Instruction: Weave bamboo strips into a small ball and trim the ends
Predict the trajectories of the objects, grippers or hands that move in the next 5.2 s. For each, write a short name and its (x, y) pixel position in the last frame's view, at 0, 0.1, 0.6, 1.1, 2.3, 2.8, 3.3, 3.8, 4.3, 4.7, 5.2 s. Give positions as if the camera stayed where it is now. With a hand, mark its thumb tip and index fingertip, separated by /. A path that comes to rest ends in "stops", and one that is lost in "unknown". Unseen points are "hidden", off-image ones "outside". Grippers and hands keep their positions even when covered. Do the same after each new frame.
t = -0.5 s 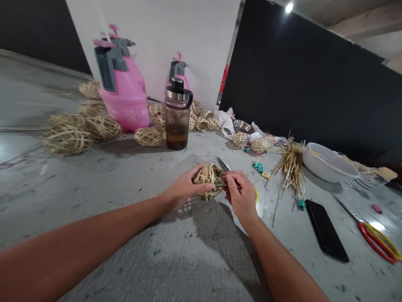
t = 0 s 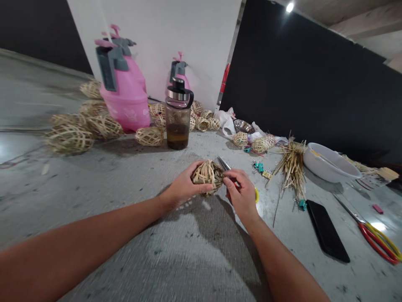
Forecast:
woven bamboo ball: (207, 178) (209, 179) (210, 179) (196, 162) hidden (192, 159) (193, 160) (189, 156) stops
scissors with red and yellow handles: (230, 170) (230, 170) (230, 170) (232, 176) (225, 174) (225, 174) (225, 176) (226, 174) (223, 175) stops
left hand: (215, 187)/(210, 164) (216, 188)/(211, 166) (217, 191)/(211, 166) (205, 168)/(195, 152) unknown
right hand: (225, 178)/(222, 177) (228, 176)/(223, 179) (229, 176)/(224, 182) (230, 187)/(235, 180) (220, 187)/(225, 172) (223, 184)/(225, 173) (226, 186)/(225, 175) (221, 184)/(226, 173) (220, 186)/(224, 176) (222, 184)/(225, 175) (225, 187)/(224, 176)

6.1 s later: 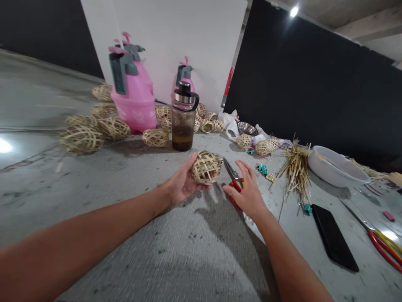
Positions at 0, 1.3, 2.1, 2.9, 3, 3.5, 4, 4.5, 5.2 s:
woven bamboo ball: (207, 168) (211, 177) (213, 179) (215, 181) stops
left hand: (199, 153)/(212, 164) (216, 179)/(215, 170) (217, 181)/(215, 171) (215, 178)/(216, 172) (211, 172)/(220, 174) (210, 173)/(214, 172) (216, 180)/(215, 171) stops
right hand: (224, 187)/(234, 164) (218, 188)/(222, 181) (217, 190)/(220, 187) (207, 195)/(228, 165) (212, 193)/(228, 165) (209, 196)/(225, 165) (220, 186)/(225, 166) (220, 187)/(221, 166) (222, 182)/(220, 172)

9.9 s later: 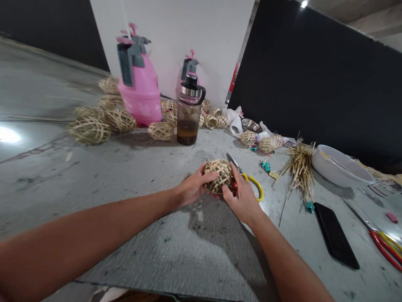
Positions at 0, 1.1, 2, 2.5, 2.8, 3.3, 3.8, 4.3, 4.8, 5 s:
right hand: (222, 188)/(227, 162) (223, 188)/(225, 163) (226, 188)/(223, 166) (222, 187)/(224, 166) (222, 188)/(226, 169) (223, 186)/(223, 168) (226, 180)/(225, 171) (225, 181)/(226, 176) (227, 184)/(228, 179) (227, 181)/(226, 176)

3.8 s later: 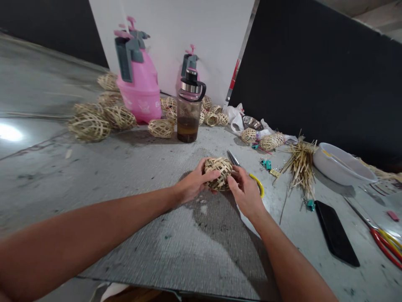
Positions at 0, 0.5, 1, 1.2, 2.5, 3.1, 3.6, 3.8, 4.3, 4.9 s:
left hand: (223, 173)/(218, 163) (224, 173)/(219, 163) (225, 177)/(220, 166) (223, 171)/(220, 165) (221, 167)/(217, 163) (222, 168)/(219, 165) (219, 166)/(218, 158) (220, 167)/(219, 161) (223, 178)/(218, 158) (223, 183)/(217, 153)
right hand: (227, 177)/(226, 169) (226, 179)/(226, 173) (228, 181)/(228, 177) (228, 178)/(227, 173) (224, 180)/(226, 162) (226, 183)/(226, 164) (230, 177)/(228, 160) (227, 179)/(228, 162) (228, 181)/(226, 170) (231, 176)/(226, 164)

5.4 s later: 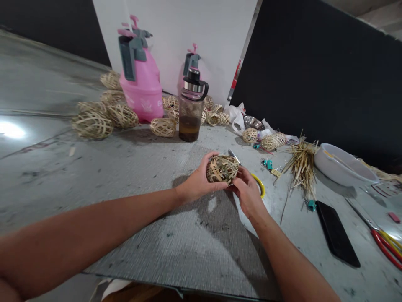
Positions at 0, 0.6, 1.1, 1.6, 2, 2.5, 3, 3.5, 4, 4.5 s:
left hand: (227, 187)/(221, 155) (226, 186)/(221, 156) (224, 178)/(220, 154) (224, 178)/(219, 152) (226, 178)/(221, 154) (225, 184)/(224, 159) (225, 183)/(224, 158) (224, 181)/(221, 152) (225, 186)/(223, 154) (230, 198)/(231, 160)
right hand: (230, 180)/(229, 167) (232, 181)/(229, 169) (232, 172)/(230, 168) (230, 172)/(232, 163) (233, 177)/(235, 156) (230, 180)/(228, 162) (228, 180)/(227, 162) (228, 180)/(231, 159) (225, 182)/(232, 158) (218, 184)/(235, 157)

